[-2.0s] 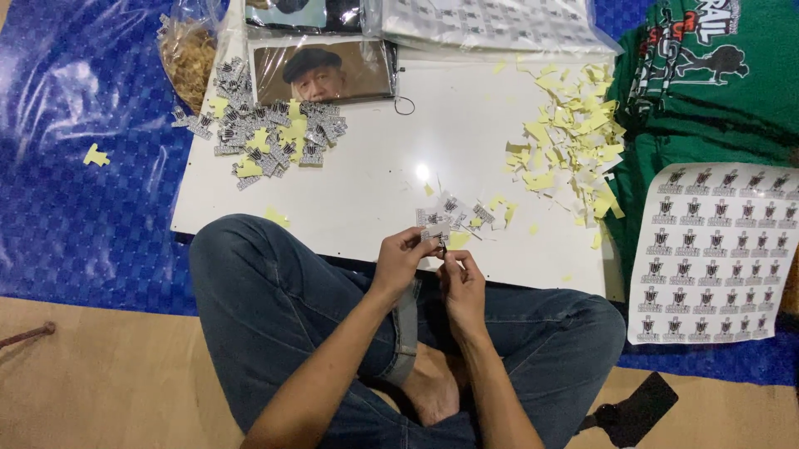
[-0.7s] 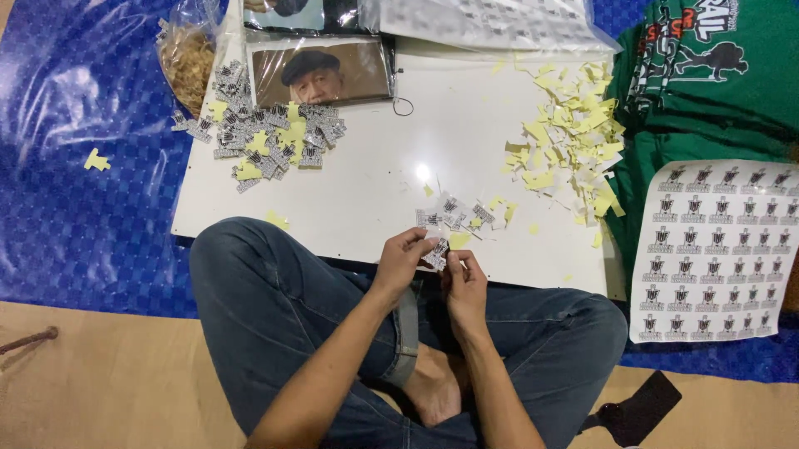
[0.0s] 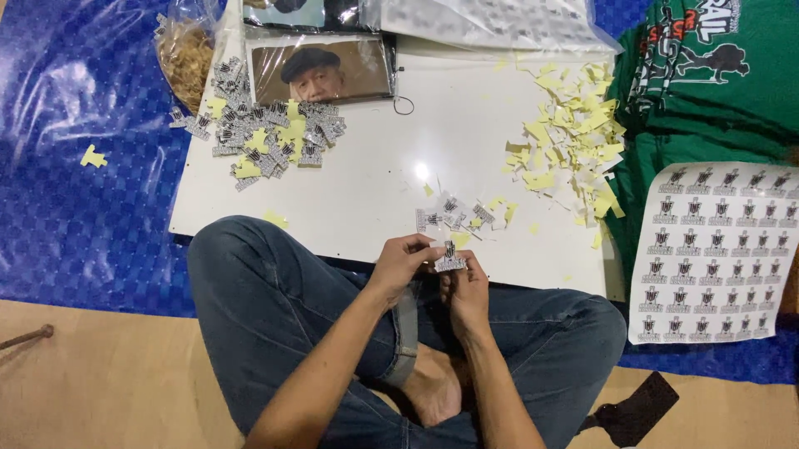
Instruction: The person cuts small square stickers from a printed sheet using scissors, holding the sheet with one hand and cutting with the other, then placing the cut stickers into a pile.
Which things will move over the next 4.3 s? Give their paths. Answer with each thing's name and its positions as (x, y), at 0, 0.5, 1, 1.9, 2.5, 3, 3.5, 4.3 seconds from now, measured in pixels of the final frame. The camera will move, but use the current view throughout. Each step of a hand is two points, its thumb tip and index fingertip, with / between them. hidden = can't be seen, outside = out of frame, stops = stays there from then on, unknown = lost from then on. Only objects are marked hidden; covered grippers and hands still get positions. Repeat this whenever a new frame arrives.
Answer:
small printed logo sticker: (449, 258) (449, 258) (450, 259) (440, 259) (437, 261) (433, 255) (429, 240) (426, 239)

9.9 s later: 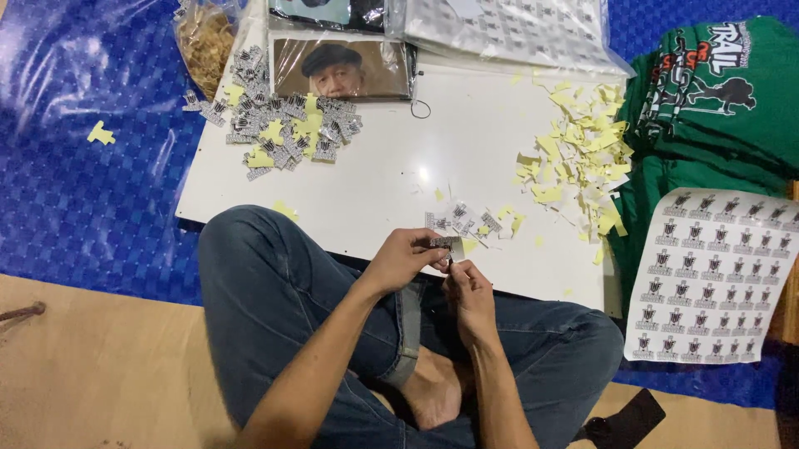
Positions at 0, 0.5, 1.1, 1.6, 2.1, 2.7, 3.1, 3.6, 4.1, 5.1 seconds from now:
left hand: (445, 254)/(449, 245) (448, 250)/(448, 245) (450, 247)/(448, 245) (448, 257)/(448, 249) (452, 254)/(449, 252) (451, 259)/(449, 254) (449, 257)/(447, 254) (446, 260)/(445, 257) (445, 265)/(443, 262) (451, 250)/(448, 253)

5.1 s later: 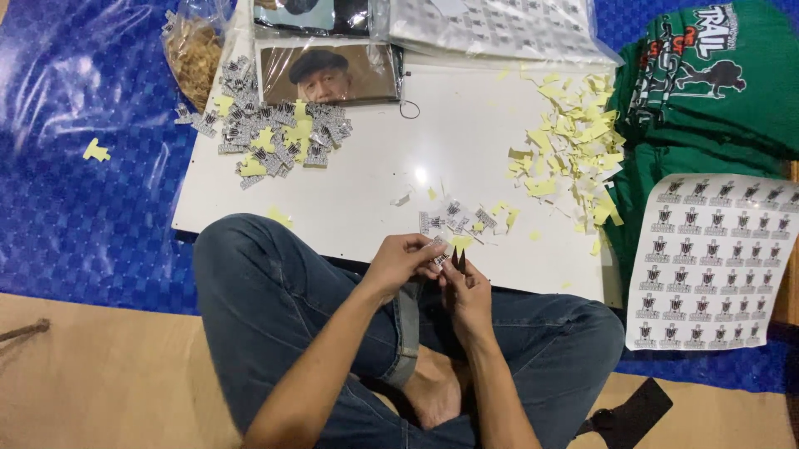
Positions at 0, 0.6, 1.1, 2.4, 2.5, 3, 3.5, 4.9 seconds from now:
small printed logo sticker: (439, 254) (442, 248) (447, 240) (449, 235) (449, 236) (450, 235) (451, 236) (450, 246)
right hand: (444, 260)/(444, 268) (459, 255)/(455, 260) (479, 253)/(451, 257) (458, 256)/(441, 266) stops

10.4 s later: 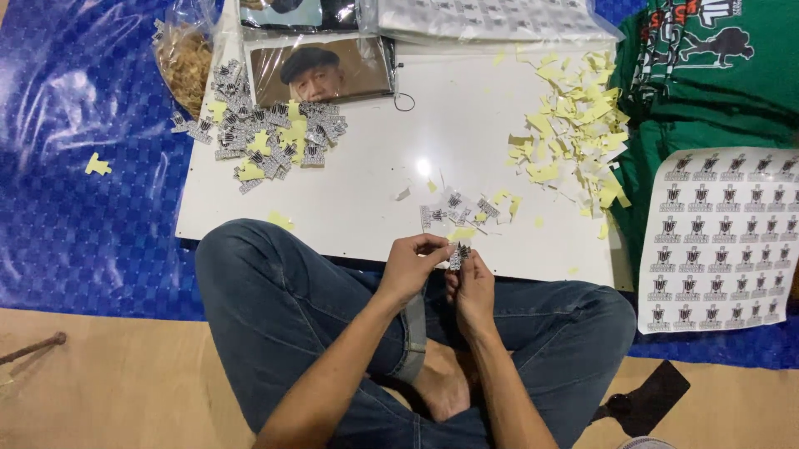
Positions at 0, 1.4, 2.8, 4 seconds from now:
small printed logo sticker: (458, 254) (454, 255) (452, 259) (442, 263)

